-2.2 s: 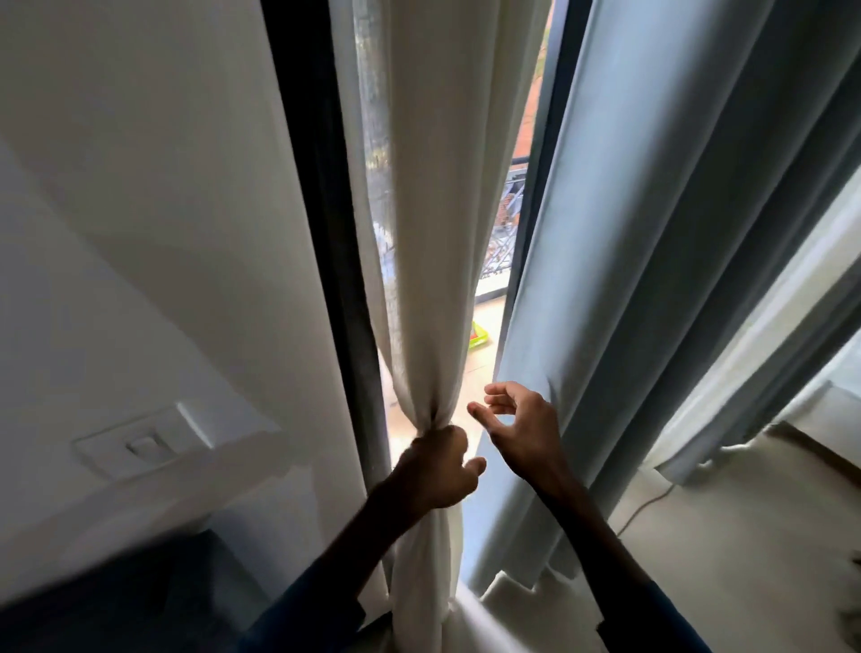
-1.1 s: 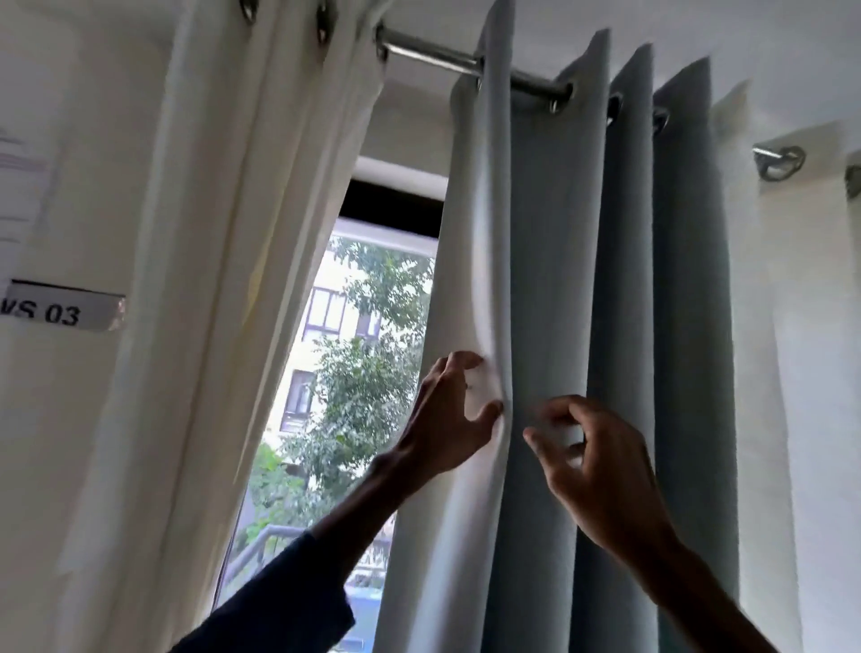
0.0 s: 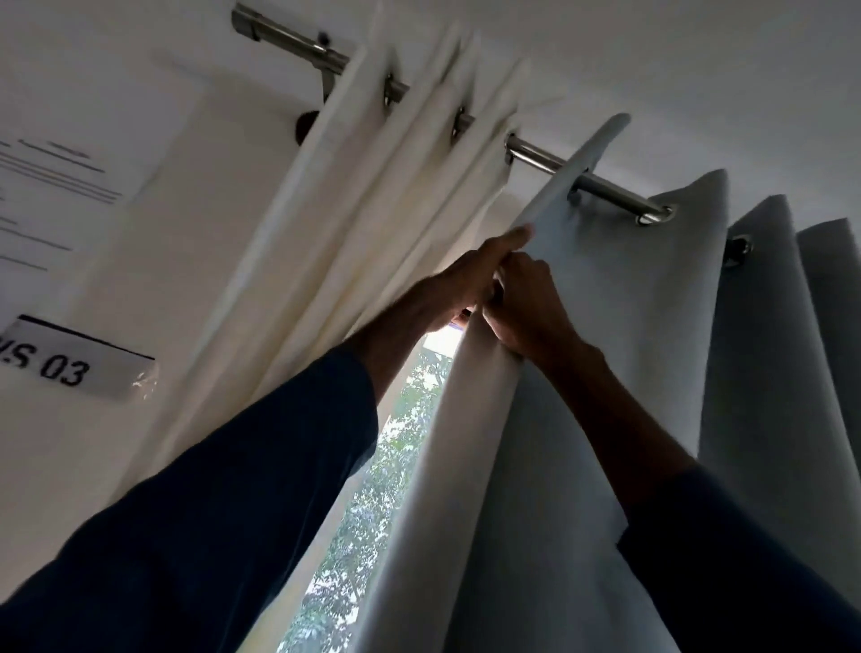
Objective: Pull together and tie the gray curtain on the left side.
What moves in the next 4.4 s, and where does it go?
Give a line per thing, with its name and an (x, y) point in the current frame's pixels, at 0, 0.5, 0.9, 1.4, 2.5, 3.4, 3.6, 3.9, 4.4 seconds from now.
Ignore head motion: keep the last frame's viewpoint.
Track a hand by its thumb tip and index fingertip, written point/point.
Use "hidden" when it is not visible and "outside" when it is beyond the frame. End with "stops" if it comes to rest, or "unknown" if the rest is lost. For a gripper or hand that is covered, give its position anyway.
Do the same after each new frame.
gray curtain: (592, 444) (691, 466) (702, 500) (712, 541) (679, 583) (667, 574) (655, 570) (656, 574) (705, 566)
left hand: (538, 232)/(522, 288) (574, 292)/(553, 282) (536, 294)/(566, 229) (560, 356)/(549, 360) (576, 372)/(564, 377) (570, 347)/(554, 362) (567, 346)/(550, 361) (578, 362)/(563, 367) (605, 394)/(599, 387)
right hand: (487, 285)/(488, 282) (674, 355)/(737, 329) (680, 348)/(708, 378) (606, 320)/(617, 350) (668, 422)/(663, 400) (701, 417)/(703, 427) (637, 391)/(632, 404) (619, 374)/(611, 396) (660, 356)/(706, 397)

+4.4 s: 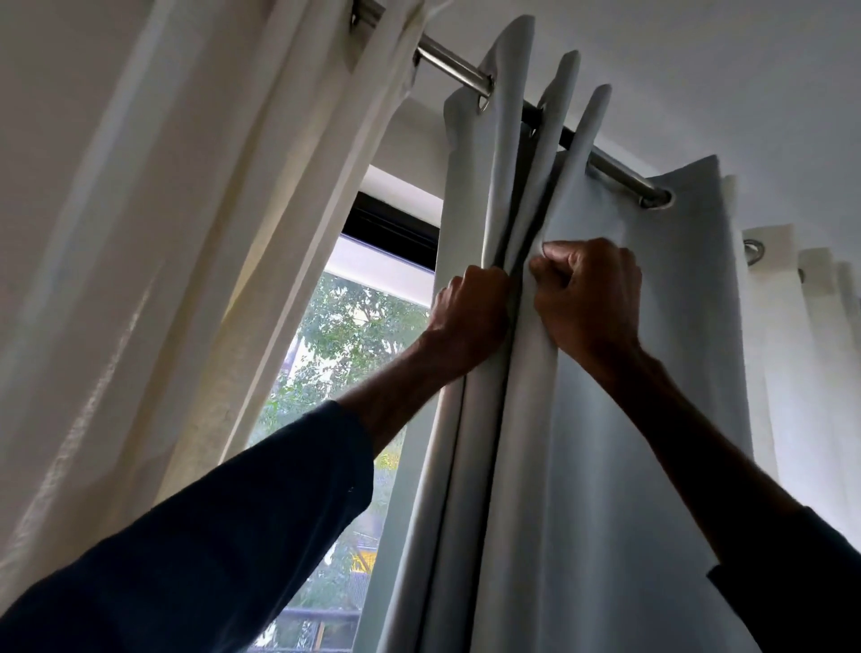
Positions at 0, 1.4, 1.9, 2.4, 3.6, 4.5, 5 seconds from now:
gray curtain: (552, 417) (563, 420) (524, 410) (481, 418) (510, 435) (486, 468) (481, 477)
left hand: (497, 298)/(493, 293) (507, 316)/(484, 316) (503, 319)/(480, 316) (490, 337)/(470, 337) (497, 374)/(491, 329) (505, 379)/(489, 400) (513, 381)/(493, 387)
right hand: (541, 260)/(569, 289) (640, 342)/(702, 317) (620, 344)/(622, 363) (506, 317)/(516, 349) (569, 394)/(589, 377) (516, 411)/(522, 389) (534, 426)/(532, 417)

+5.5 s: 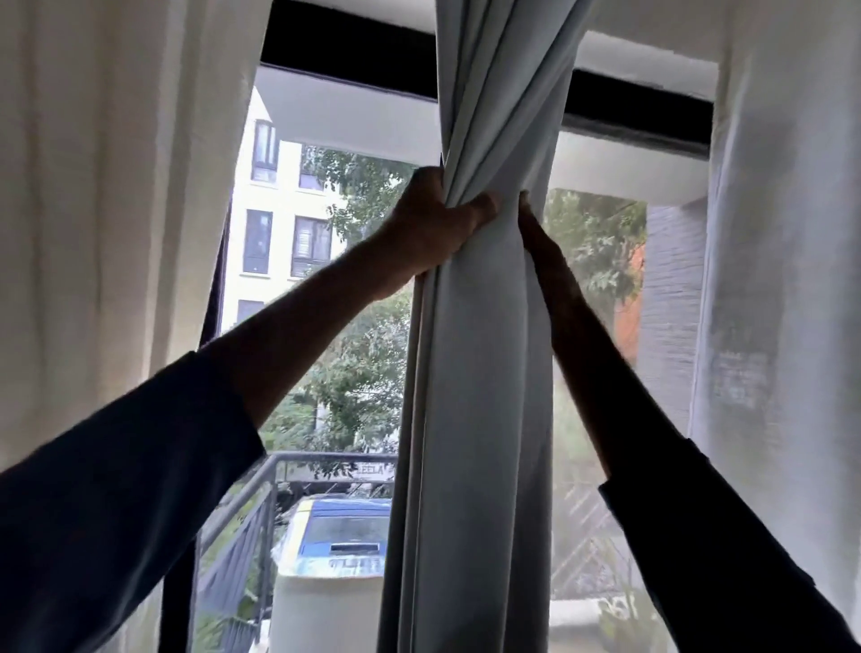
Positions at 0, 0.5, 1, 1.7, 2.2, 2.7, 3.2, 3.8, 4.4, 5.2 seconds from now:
gray curtain: (478, 323) (504, 479) outside (504, 621) outside outside outside outside outside outside
left hand: (499, 193)/(481, 188) (498, 334)/(486, 246) (500, 487)/(472, 428) (476, 620)/(460, 583) outside outside outside outside outside outside
right hand: (517, 202)/(476, 222) (505, 360)/(521, 352) (494, 510)/(505, 480) (499, 624)/(526, 640) outside outside outside outside outside outside

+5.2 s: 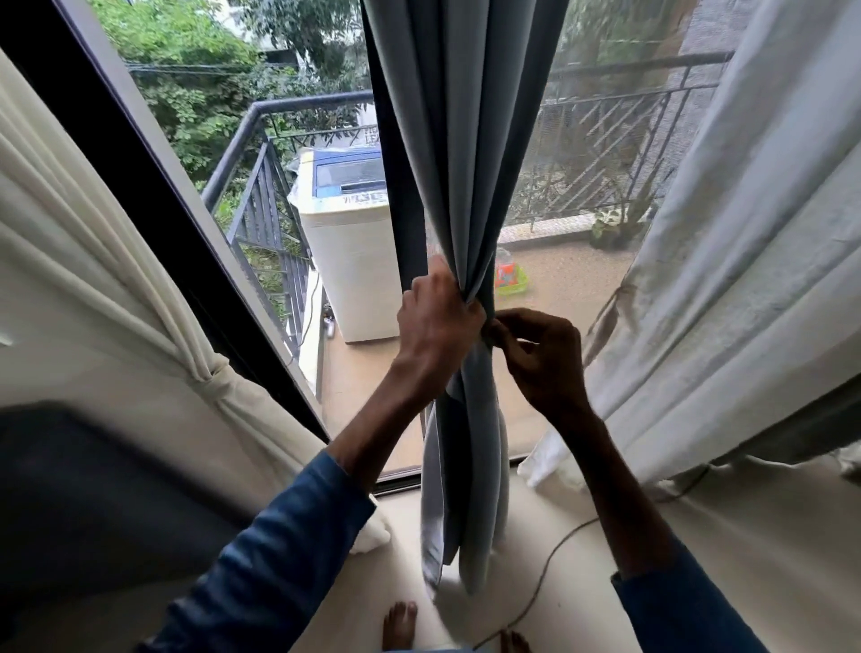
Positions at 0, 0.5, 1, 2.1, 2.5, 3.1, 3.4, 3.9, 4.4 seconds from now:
gray curtain: (464, 242) (473, 245) (466, 235) (468, 240) (452, 241) (454, 239) (446, 240) stops
gray fabric tieback strap: hidden hidden (466, 359) (466, 366) (530, 445) (523, 326) (460, 350) (443, 359) (433, 345)
left hand: (463, 294)/(449, 273) (499, 285)/(475, 302) (471, 281)/(458, 267) (466, 282)/(455, 272) (453, 277)/(442, 275) (469, 315)/(446, 328) (461, 332)/(452, 326) (458, 319)/(437, 330) (456, 295)/(438, 312)
right hand: (493, 323)/(486, 321) (487, 342)/(468, 328) (482, 372)/(482, 338) (471, 371)/(474, 368) (481, 376)/(492, 386) (538, 322)/(532, 316) (478, 320)/(472, 310) (459, 328)/(440, 333) (443, 369)/(456, 366)

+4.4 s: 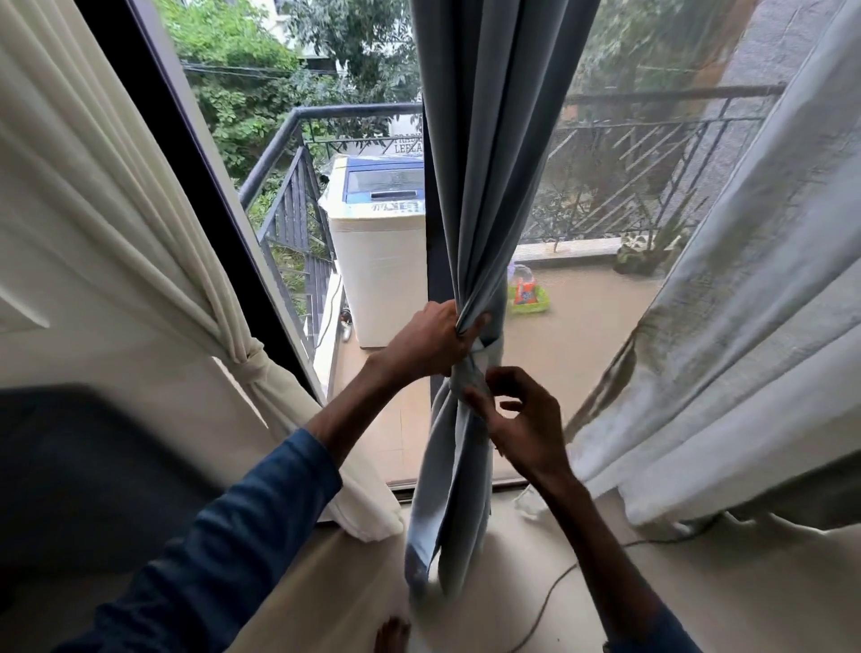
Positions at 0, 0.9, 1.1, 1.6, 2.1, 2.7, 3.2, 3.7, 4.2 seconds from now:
gray curtain: (482, 256) (476, 256) (478, 250) (477, 241) (473, 241) (472, 249) (469, 247) (487, 257) (473, 237)
gray fabric tieback strap: (474, 370) (531, 388) (536, 368) (497, 346) (481, 378) (482, 395) (477, 388) (489, 394) (483, 367)
left hand: (487, 315)/(467, 331) (491, 342)/(474, 343) (496, 343)/(476, 350) (468, 348)/(461, 361) (461, 352)/(457, 355) (468, 348)/(460, 364) (468, 345)/(454, 357) (485, 349)/(469, 361) (474, 329)/(455, 349)
right hand: (468, 388)/(481, 386) (580, 387)/(586, 367) (592, 362)/(614, 327) (519, 301)/(542, 278) (500, 337)/(487, 315) (507, 367)/(477, 353) (485, 358)/(475, 351) (507, 387)/(497, 370) (481, 383)/(484, 384)

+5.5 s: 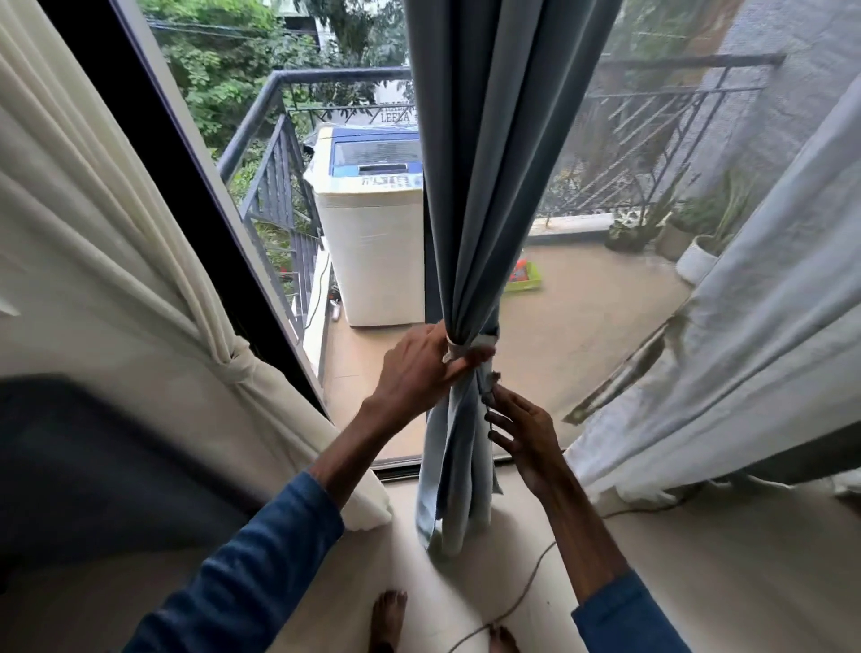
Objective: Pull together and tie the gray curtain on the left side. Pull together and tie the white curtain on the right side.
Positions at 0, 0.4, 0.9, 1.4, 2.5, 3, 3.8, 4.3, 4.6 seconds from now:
left hand: (488, 353)/(459, 342) (509, 424)/(481, 449) (699, 416)/(704, 409) outside unknown
right hand: (496, 394)/(485, 388) (531, 421)/(525, 412) (739, 422)/(724, 409) outside unknown

